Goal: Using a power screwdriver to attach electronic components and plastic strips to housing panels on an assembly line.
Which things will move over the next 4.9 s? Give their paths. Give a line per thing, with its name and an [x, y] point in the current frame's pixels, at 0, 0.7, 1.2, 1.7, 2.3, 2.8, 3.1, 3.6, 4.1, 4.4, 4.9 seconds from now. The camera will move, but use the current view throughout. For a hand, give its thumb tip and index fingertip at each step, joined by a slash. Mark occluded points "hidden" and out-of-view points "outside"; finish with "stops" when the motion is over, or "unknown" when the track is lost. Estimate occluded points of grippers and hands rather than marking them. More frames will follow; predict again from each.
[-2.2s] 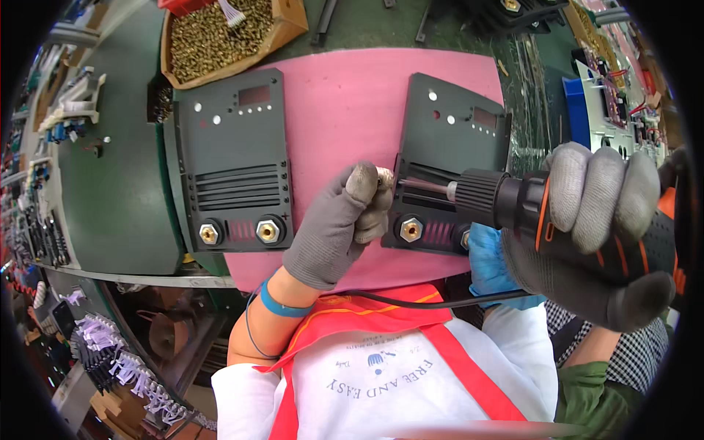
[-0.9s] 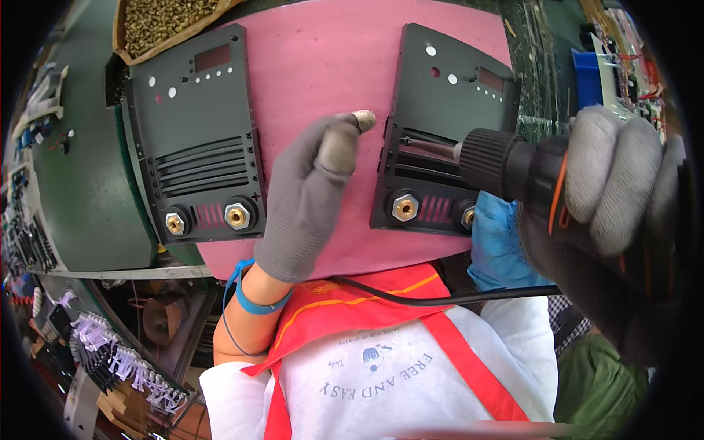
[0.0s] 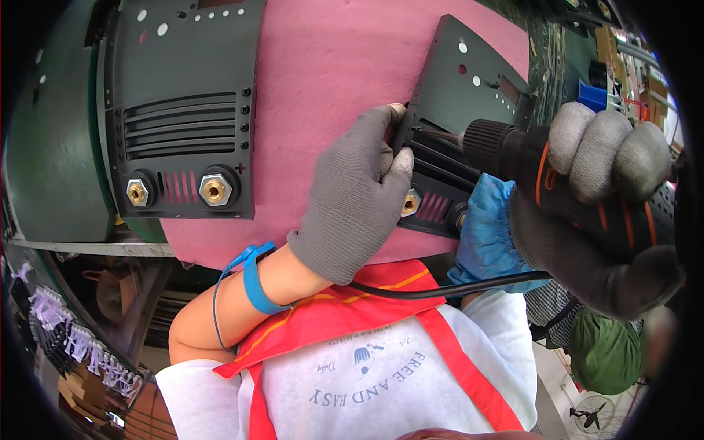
orange and black power screwdriver: [572, 181] [575, 193] [596, 211] [595, 212] [564, 168] [550, 136] [610, 186] hidden hidden hidden hidden
black housing panel with brass terminals: [462, 126] [460, 127] [460, 127] [460, 127] [459, 126] [454, 129] [459, 129] [172, 110] [181, 105] [85, 84] hidden
black housing panel with brass terminals: [185, 101] [185, 101] [185, 101] [185, 101] [185, 101] [185, 101] [185, 101] [171, 96] [158, 91] [84, 98] hidden
left hand: [402, 153]/[396, 112] [374, 154]/[377, 104] [385, 91]/[403, 87] [407, 98]/[425, 104] [397, 148]/[393, 97] [400, 139]/[399, 93] [403, 155]/[392, 101] [98, 190]/[86, 136] [116, 168]/[101, 128] [46, 220]/[48, 175] unknown
right hand: [639, 248]/[644, 124] [650, 272]/[660, 150] [651, 318]/[675, 221] [647, 322]/[669, 233] [638, 244]/[621, 132] [631, 214]/[580, 80] unknown

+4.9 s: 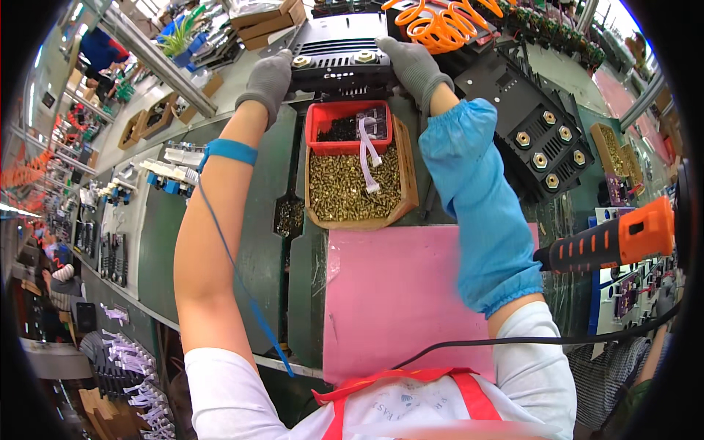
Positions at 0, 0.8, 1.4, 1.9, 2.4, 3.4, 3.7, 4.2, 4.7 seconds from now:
black housing panel with brass terminals: [341, 46] [350, 60] [350, 60] [350, 60] [350, 60] hidden hidden hidden hidden
black housing panel with brass terminals: [341, 59] [351, 76] [351, 76] [351, 76] [351, 76] hidden hidden hidden hidden
black plastic strip: hidden hidden hidden hidden hidden [400, 314] [401, 327] [403, 336] [405, 344]
black plastic strip: hidden hidden hidden hidden hidden [408, 305] [406, 312] [411, 323] [411, 323]
black plastic strip: hidden hidden hidden hidden hidden hidden [408, 262] [382, 308] [382, 308]
black plastic strip: hidden hidden hidden hidden hidden hidden hidden [437, 334] [442, 355]
black plastic strip: hidden hidden hidden hidden hidden hidden hidden [441, 297] [460, 283]
left hand: [289, 73]/[288, 66] [347, 71]/[331, 59] [438, 193]/[431, 177] [450, 209]/[443, 190] [458, 218]/[453, 202] [377, 316]/[395, 297] [382, 340]/[374, 313] [377, 352]/[374, 332] [365, 358]/[363, 343]
right hand: [377, 40]/[380, 62] [465, 122]/[471, 125] [416, 103]/[450, 93] [390, 71]/[406, 46] [400, 56]/[419, 48] [453, 192]/[449, 168] [450, 269]/[448, 228] [470, 325]/[462, 316] [466, 342]/[463, 337]

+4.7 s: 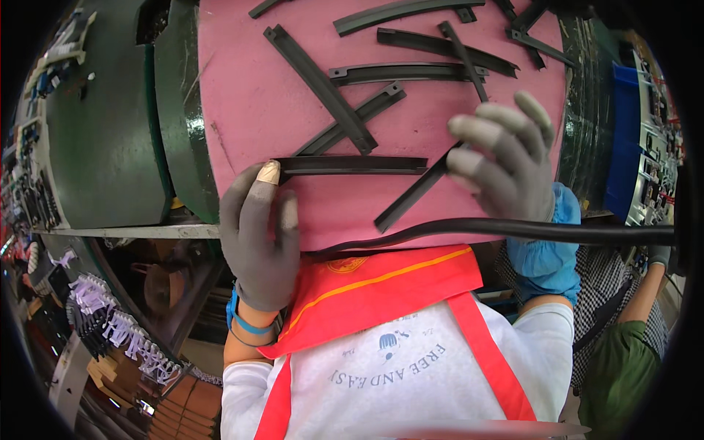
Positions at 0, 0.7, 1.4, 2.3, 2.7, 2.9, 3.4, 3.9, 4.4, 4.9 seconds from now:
black plastic strip: [350, 165] [351, 191] [380, 197] [333, 189] stops
black plastic strip: [350, 121] [350, 121] [350, 168] [327, 150] [331, 148] [324, 156] [314, 161] stops
black plastic strip: [321, 90] [303, 112] [379, 166] [458, 157] stops
black plastic strip: [418, 187] [361, 176] [370, 185] [318, 177] stops
black plastic strip: [407, 73] [407, 73] [407, 73] [407, 73] [420, 91] [461, 112] [475, 144] stops
black plastic strip: [445, 49] [445, 49] [445, 49] [445, 49] [445, 49] [445, 49] [445, 77] [463, 131] stops
black plastic strip: [407, 11] [407, 11] [407, 11] [407, 11] [407, 11] [407, 11] [407, 11] [417, 10] [380, 38] [351, 52]
black plastic strip: [464, 60] [464, 60] [465, 80] [386, 105] [351, 120] [320, 141] stops
black plastic strip: [541, 47] [541, 47] [541, 47] [541, 47] [541, 47] [541, 47] [541, 47] [518, 70] [417, 104] [299, 127]
left hand: [285, 198]/[274, 170] [326, 209]/[332, 182] [343, 208]/[350, 188] [309, 205]/[313, 177] [302, 139]/[302, 114] [279, 161]/[277, 137] [316, 197]/[278, 135] [367, 87]/[367, 28] [330, 56]/[336, 37] [302, 71]/[302, 55]
right hand: [461, 167]/[458, 156] [381, 135]/[366, 108] [427, 146]/[410, 129] [437, 122]/[428, 104] [446, 100]/[435, 82] [484, 124]/[478, 104] [473, 83]/[467, 68] [539, 78]/[535, 60] [457, 113]/[429, 95] [350, 141]/[313, 126]

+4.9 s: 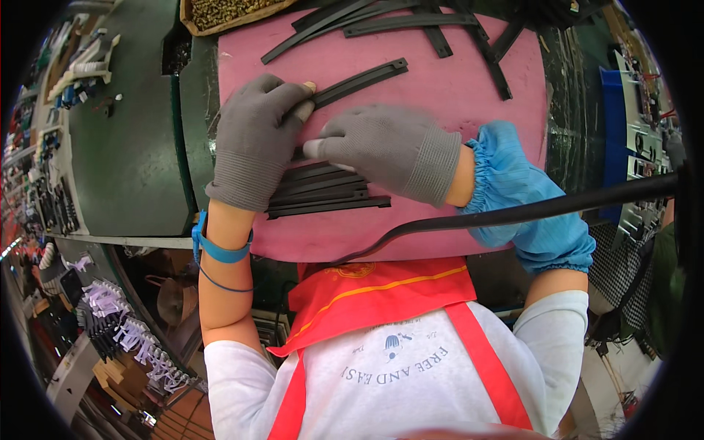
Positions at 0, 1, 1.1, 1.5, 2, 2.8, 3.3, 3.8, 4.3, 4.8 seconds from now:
black plastic strip: [328, 206] [335, 208] [338, 207] [330, 197] [322, 187] [308, 170] [308, 170] [308, 170] [318, 171] [315, 177]
black plastic strip: [317, 185] [333, 190] [336, 189] [341, 177] hidden hidden hidden hidden hidden hidden
black plastic strip: [316, 196] [327, 198] [330, 196] [331, 186] hidden hidden hidden hidden hidden hidden
black plastic strip: [308, 173] [325, 178] [328, 178] [331, 163] hidden hidden hidden hidden hidden hidden
black plastic strip: [306, 152] [315, 165] [318, 165] [324, 151] hidden hidden hidden hidden hidden hidden
left hand: [308, 104]/[307, 89] [307, 220]/[288, 171] [309, 214]/[295, 167] [300, 210]/[307, 174] [362, 204]/[342, 161] [295, 171]/[276, 133] [249, 174]/[224, 136] [285, 183]/[282, 142] [345, 191]/[309, 136] [421, 201]/[380, 134]
right hand: [350, 164]/[318, 151] [496, 165]/[477, 143] [464, 177]/[435, 151] [408, 208]/[383, 186] [253, 123]/[233, 125] [295, 94]/[285, 84] [377, 90]/[362, 74] [380, 115]/[351, 105] [532, 105]/[510, 88] [559, 159]/[555, 122]

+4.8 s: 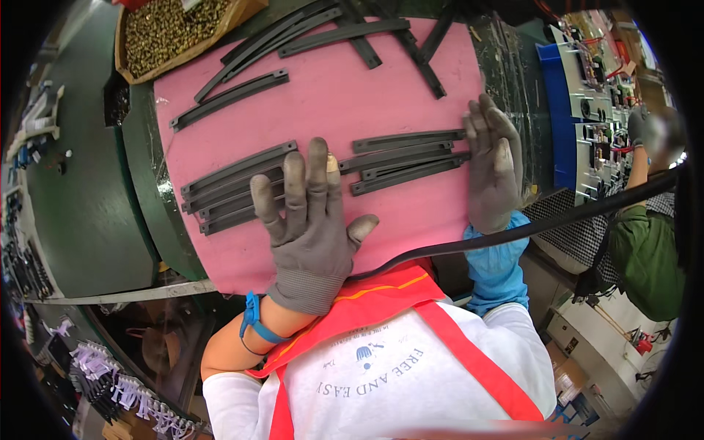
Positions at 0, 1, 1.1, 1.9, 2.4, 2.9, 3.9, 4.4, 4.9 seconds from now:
orange and black power screwdriver: hidden [566, 5] [566, 5] [566, 5] [566, 5] [566, 5] outside [576, 18] [584, 47]
black housing panel with open vent slot: [517, 5] outside outside [201, 171] [255, 182] [246, 170] [239, 166] stops
black housing panel with open vent slot: hidden hidden hidden outside [603, 125] [412, 188] [415, 156] stops
left hand: [370, 212]/[319, 156] outside outside [187, 323]/[208, 251] [238, 288]/[267, 241] [243, 268]/[258, 213] outside outside outside
right hand: [502, 143]/[492, 109] outside outside outside [598, 150]/[608, 152] [418, 264]/[418, 266] unknown

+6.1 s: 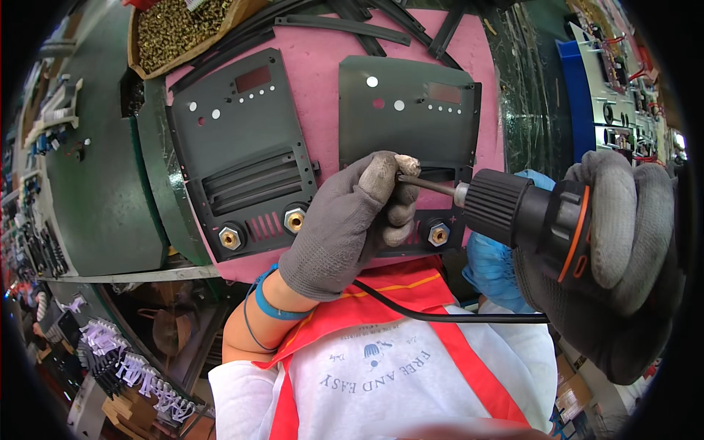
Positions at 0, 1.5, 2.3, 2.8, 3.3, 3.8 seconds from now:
orange and black power screwdriver: [572, 225] [582, 137] [552, 134] [538, 117] [536, 120] [581, 183]
black housing panel with open vent slot: [409, 148] [402, 132] [404, 140] [405, 137] [407, 137] [409, 129]
left hand: [381, 153]/[415, 170] [400, 232]/[407, 217] [383, 243]/[397, 226] [412, 136]/[412, 107] [413, 130]/[407, 114] [422, 137]/[434, 129]
right hand: [541, 205]/[576, 164] [599, 182]/[597, 132] [596, 155]/[578, 114] [591, 130]/[562, 96] [592, 133]/[560, 108] [616, 228]/[608, 192]

